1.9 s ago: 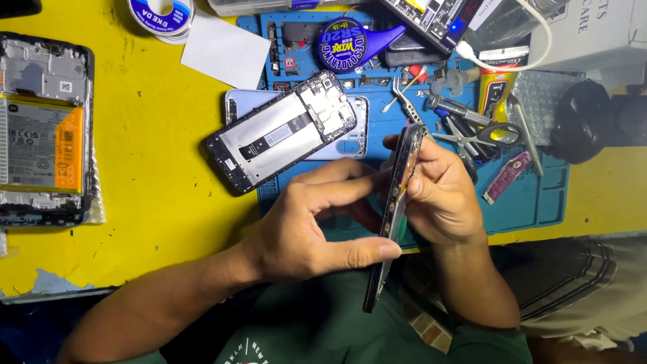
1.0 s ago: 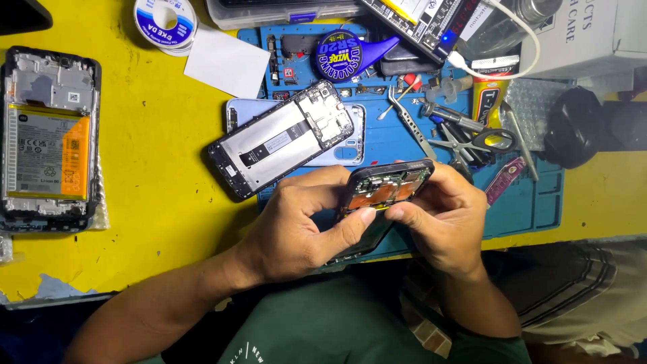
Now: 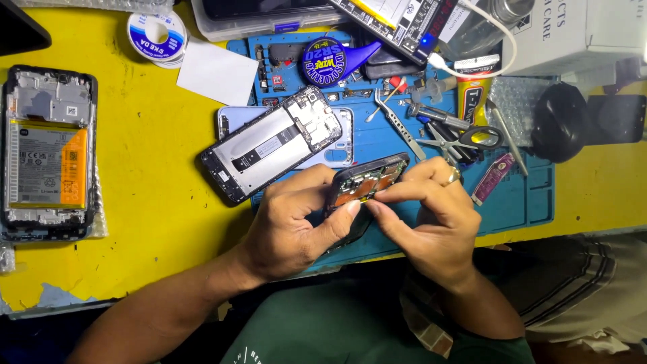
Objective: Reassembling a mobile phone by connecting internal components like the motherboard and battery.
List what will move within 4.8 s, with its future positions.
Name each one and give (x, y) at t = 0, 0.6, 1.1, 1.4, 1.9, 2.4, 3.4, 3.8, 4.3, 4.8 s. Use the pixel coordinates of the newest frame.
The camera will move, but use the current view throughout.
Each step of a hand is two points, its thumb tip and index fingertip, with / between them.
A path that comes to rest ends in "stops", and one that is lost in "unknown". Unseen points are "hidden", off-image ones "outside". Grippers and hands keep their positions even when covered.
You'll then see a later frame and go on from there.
opened phone with white battery: (360, 198) (369, 213) (373, 246) (360, 261) (369, 238) (384, 236) (373, 230) stops
black plastic motherboard cover: hidden (645, 127) (645, 127) hidden hidden hidden outside outside outside outside
left hand: (352, 205)/(343, 214) (351, 213)/(347, 196) (340, 227)/(339, 209) (355, 237)/(343, 257) (331, 262)/(331, 238) (373, 300)/(381, 285) (355, 295)/(361, 276) (325, 296)/(332, 263) (333, 256)/(347, 239) (355, 231)/(365, 216)
right hand: (369, 198)/(381, 194) (390, 217)/(400, 212) (413, 264)/(417, 252) (411, 292)/(403, 262) (384, 290)/(372, 256) (382, 294)/(384, 262) (639, 140)/(632, 118) outside outside outside

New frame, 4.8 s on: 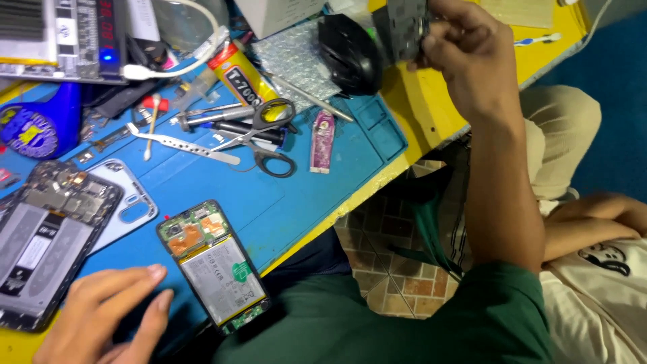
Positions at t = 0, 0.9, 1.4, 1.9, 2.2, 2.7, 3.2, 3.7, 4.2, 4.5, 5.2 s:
black plastic motherboard cover: (407, 28) (74, 279) outside outside outside outside outside outside outside outside outside
silver craft knife: (311, 99) (289, 84) (273, 74) (176, 228) (176, 229) (174, 231) (200, 223) (204, 224) (210, 222) (205, 228) (180, 233)
left hand: (167, 286)/(163, 268) (162, 251)/(167, 225) (126, 256)/(142, 225) (123, 259)/(144, 232) (125, 260)/(145, 229) (124, 262)/(143, 236) (129, 259)/(148, 238) (130, 258)/(148, 238) (133, 261)/(155, 250) (133, 260)/(154, 246) (121, 261)/(156, 249)
right hand: (424, 41)/(421, 7) (281, 104)/(274, 91) (271, 86)/(255, 73) (174, 227)/(156, 218) (175, 228)/(157, 218) (174, 229)/(153, 220) (166, 229)/(143, 228) (169, 231)/(145, 228) (172, 231)/(150, 225) (164, 236)/(145, 231) (179, 234)/(151, 222)

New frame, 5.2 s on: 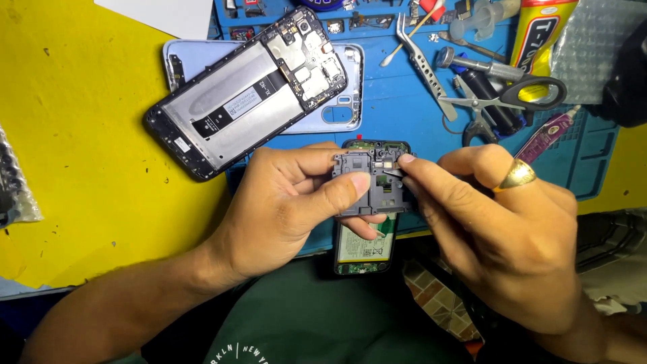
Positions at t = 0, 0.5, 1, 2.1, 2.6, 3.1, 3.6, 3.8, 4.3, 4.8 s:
black plastic motherboard cover: (372, 182) (376, 184) (374, 175) (372, 170) (374, 186) (374, 182) (370, 194) (365, 194) (350, 199) (342, 193)
silver craft knife: (398, 174) (398, 175) (450, 188) (450, 188) (400, 187) (400, 173) (393, 183) (390, 195) (441, 213) (432, 205)
left hand: (366, 181)/(387, 182) (368, 188)/(386, 180) (365, 182)/(379, 197) (365, 176)/(383, 167) (363, 180)/(383, 188) (367, 192)/(385, 180) (362, 189)/(373, 213) (354, 183)/(373, 188) (353, 182)/(382, 178) (367, 211)/(375, 187)
right hand: (422, 181)/(409, 154) (422, 180)/(410, 156) (424, 173)/(402, 157) (429, 164)/(399, 154) (423, 184)/(416, 165) (423, 170)/(414, 158) (419, 191)/(408, 172) (417, 204)/(405, 185) (401, 214)/(393, 194) (401, 209)/(390, 188)

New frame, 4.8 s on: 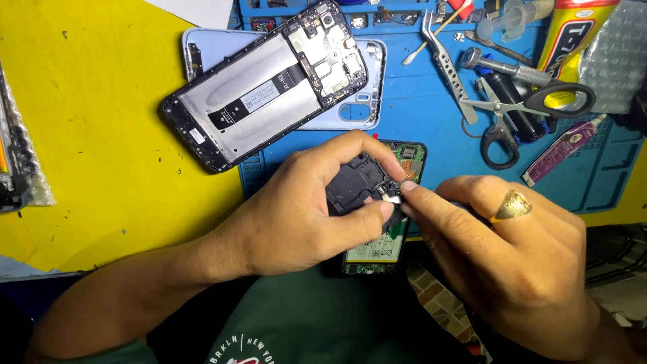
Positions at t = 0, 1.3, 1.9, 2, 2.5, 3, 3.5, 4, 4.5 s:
black plastic motherboard cover: (361, 188) (366, 202) (409, 194) (410, 196) (397, 199) (394, 185) (391, 172) stops
silver craft knife: (455, 205) (456, 208) (491, 208) (494, 203) (474, 195) (482, 196) (401, 191) hidden hidden
left hand: (387, 208)/(396, 184) (379, 183)/(405, 184) (392, 195)/(414, 168) (393, 198)/(404, 180) (386, 193)/(393, 185) (382, 186)/(385, 178) (377, 182)/(379, 174) (381, 185)/(381, 175) (375, 181)/(375, 175)
right hand: (421, 208)/(411, 185) (412, 212)/(412, 191) (416, 201)/(419, 188) (420, 199)/(415, 192) (417, 198)/(400, 187) (412, 215)/(445, 158) (430, 196)/(418, 175) (437, 196)/(417, 170) (440, 191)/(411, 166)

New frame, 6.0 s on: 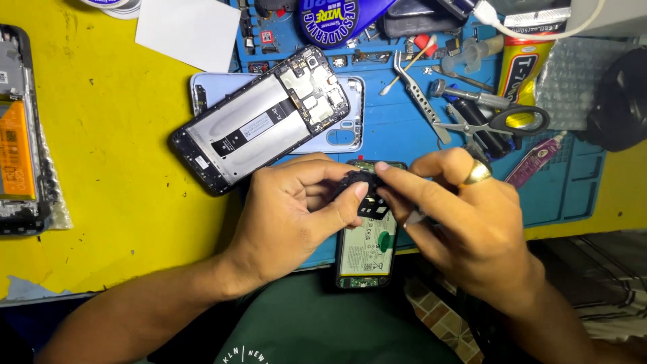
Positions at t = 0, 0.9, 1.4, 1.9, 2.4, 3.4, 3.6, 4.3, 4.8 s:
black plastic motherboard cover: (366, 195) (362, 212) (338, 200) (324, 179) (312, 159) stops
silver craft knife: (414, 216) (454, 226) (498, 223) (479, 227) (476, 230) (435, 180) (452, 186) (507, 226) (498, 218)
tiny flex connector piece: hidden (388, 203) (417, 200) (400, 204) (387, 212) hidden hidden (431, 215) (426, 209)
left hand: (363, 192)/(368, 183) (369, 206)/(372, 200) (352, 197)/(358, 189) (355, 196)/(358, 172) (377, 215)/(379, 212) (351, 167)/(343, 176) (350, 171)/(345, 177) (345, 154)/(372, 171) (356, 204)/(405, 160)
right hand: (390, 190)/(386, 164) (388, 214)/(395, 200) (409, 212)/(427, 210) (402, 212)/(409, 214) (387, 229)/(395, 213) (381, 181)/(382, 170) (393, 190)/(397, 179) (439, 213)/(444, 212) (432, 210)/(439, 208)

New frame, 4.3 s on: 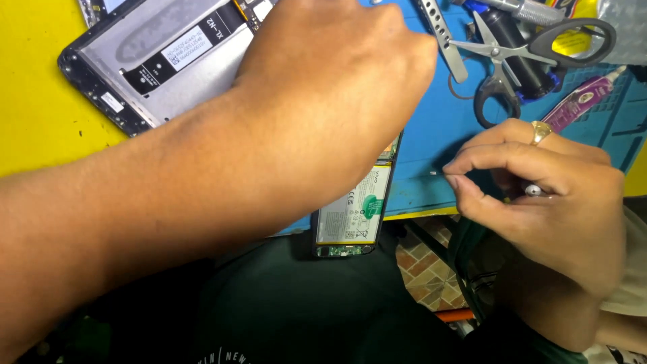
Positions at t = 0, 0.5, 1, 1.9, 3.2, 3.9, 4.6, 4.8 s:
opened phone with white battery: (359, 200) (359, 200) (359, 200) (359, 200) (359, 200) (355, 178) (372, 193) (366, 211)
silver craft knife: (532, 189) (519, 180) (445, 126) (393, 110) hidden (388, 115) stops
tiny flex connector piece: (437, 173) (430, 166) (389, 127) (362, 117) hidden (364, 117) hidden hidden
left hand: (328, 89)/(363, 114) (342, 157)/(409, 100) (323, 102)/(338, 108) (306, 97)/(269, 129) (351, 104)/(322, 144) (337, 251)/(349, 242) (315, 326)/(342, 302) (342, 240)/(335, 146)
right hand: (447, 172)/(454, 171) (439, 168)/(448, 165) (409, 134)/(401, 58) (375, 115)/(359, 45) (444, 77)/(458, 39) (406, 229)/(409, 214) (385, 219)/(415, 139) (379, 237)/(408, 165)

